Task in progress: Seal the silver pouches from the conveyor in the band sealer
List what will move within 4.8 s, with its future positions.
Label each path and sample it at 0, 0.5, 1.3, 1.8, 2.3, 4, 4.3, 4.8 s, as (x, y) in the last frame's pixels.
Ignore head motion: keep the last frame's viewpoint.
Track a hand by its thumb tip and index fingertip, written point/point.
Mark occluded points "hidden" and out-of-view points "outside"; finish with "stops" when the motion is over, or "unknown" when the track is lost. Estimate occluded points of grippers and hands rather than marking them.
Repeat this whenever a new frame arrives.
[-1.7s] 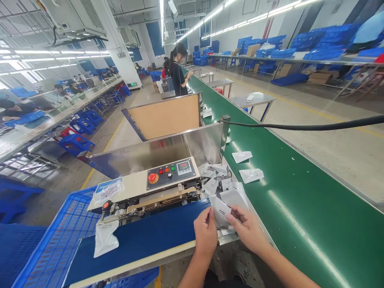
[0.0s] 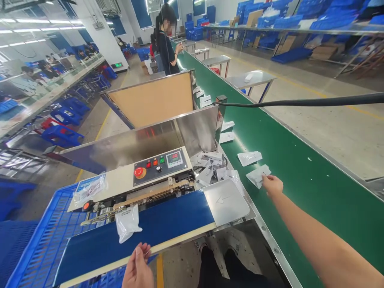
silver pouch: (230, 181) (212, 206) (185, 201) (153, 214) (153, 214) hidden hidden hidden
silver pouch: (250, 158) (250, 158) (250, 158) (259, 181) (254, 168) (208, 207) (197, 201) (168, 211)
left hand: (140, 245)/(141, 246) (206, 203)/(210, 201) (177, 196)/(179, 197) (132, 246)/(133, 245) (157, 236)/(157, 234) (203, 193)/(204, 199) (193, 190)/(193, 193) (160, 207)/(160, 206)

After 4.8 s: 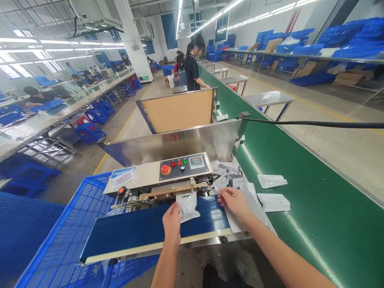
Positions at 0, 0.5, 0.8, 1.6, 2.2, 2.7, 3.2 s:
silver pouch: (188, 206) (158, 212) (158, 212) (158, 212) hidden hidden hidden
silver pouch: (274, 202) (278, 204) (262, 193) (235, 211) (220, 201) (201, 202) (201, 202)
silver pouch: (272, 181) (272, 181) (272, 181) (272, 181) (272, 181) (272, 181) (312, 211)
left hand: (179, 203)/(178, 203) (174, 229)/(173, 229) (223, 214)/(218, 207) (225, 208)/(227, 215) (213, 192)/(212, 195) (169, 208)/(169, 207) (187, 213)/(187, 213)
right hand: (217, 189)/(219, 194) (286, 197)/(284, 201) (269, 198)/(271, 199) (235, 204)/(233, 206) (222, 190)/(226, 196) (256, 191)/(256, 195) (309, 207)/(311, 215)

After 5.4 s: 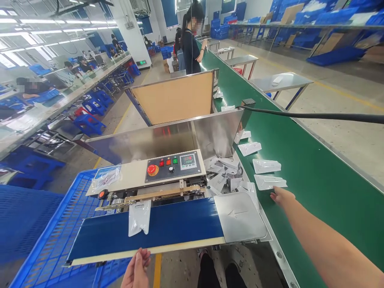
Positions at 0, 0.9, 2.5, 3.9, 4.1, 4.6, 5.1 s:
silver pouch: (270, 182) (230, 225) (128, 222) hidden hidden hidden hidden
silver pouch: (266, 166) (266, 166) (279, 189) (215, 228) (216, 217) (189, 210) (155, 216)
silver pouch: (250, 148) (250, 148) (250, 148) (250, 148) (250, 148) (250, 148) (296, 205)
left hand: (140, 250)/(141, 252) (222, 212)/(224, 224) (163, 240)/(164, 236) (209, 217)/(215, 221) (210, 202)/(211, 206) (181, 201)/(182, 202) (188, 222)/(188, 219)
right hand: (271, 174)/(272, 179) (236, 212)/(234, 217) (285, 186)/(285, 192) (226, 215)/(228, 220) (223, 202)/(227, 207) (222, 190)/(223, 194) (293, 202)/(292, 207)

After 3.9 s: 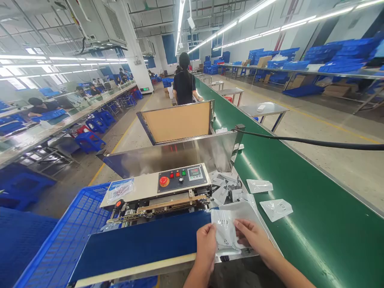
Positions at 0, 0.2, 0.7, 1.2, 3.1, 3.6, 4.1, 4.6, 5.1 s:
silver pouch: (225, 228) (225, 219) (199, 216) (169, 222) hidden hidden hidden hidden hidden
silver pouch: (276, 210) (276, 210) (276, 210) (287, 204) (133, 252) (133, 252) (133, 252) hidden hidden
silver pouch: (259, 186) (259, 186) (259, 186) (259, 186) hidden (237, 224) (217, 214) (188, 203) (188, 203)
silver pouch: (238, 146) (238, 146) (238, 146) (238, 146) (238, 146) (238, 146) (238, 146) (238, 146) (261, 182)
left hand: (218, 222)/(223, 228) (218, 209)/(218, 214) (190, 210)/(190, 212) (199, 227)/(198, 227) (228, 226)/(225, 218) (230, 216)/(235, 225) (206, 206)/(208, 211) (168, 228)/(167, 227) (171, 254)/(169, 257)
right hand: (232, 221)/(234, 227) (229, 209)/(233, 214) (227, 199)/(228, 204) (289, 209)/(290, 215) unknown

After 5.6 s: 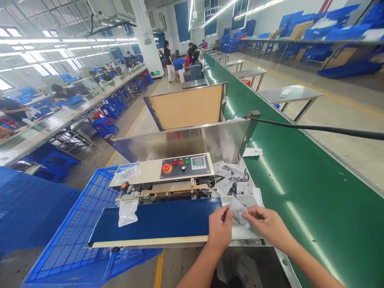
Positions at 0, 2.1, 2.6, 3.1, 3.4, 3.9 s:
silver pouch: (238, 210) (133, 212) (133, 212) hidden hidden hidden
silver pouch: (253, 152) hidden hidden (238, 210) (235, 221) (223, 206)
left hand: (230, 209)/(233, 209) (162, 269)/(163, 267) (174, 249)/(179, 249) (224, 216)/(224, 207) (228, 215)/(235, 221) (216, 196)/(217, 204)

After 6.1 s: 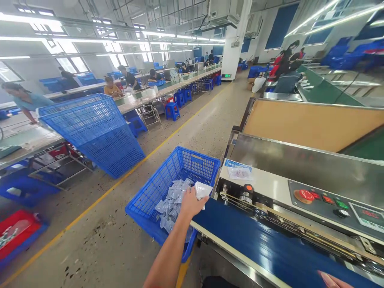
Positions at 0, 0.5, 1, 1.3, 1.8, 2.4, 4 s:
silver pouch: (202, 191) (252, 233) outside outside outside outside hidden
left hand: (207, 197)/(198, 188) (246, 242)/(240, 211) (306, 286)/(290, 276) outside outside outside unknown

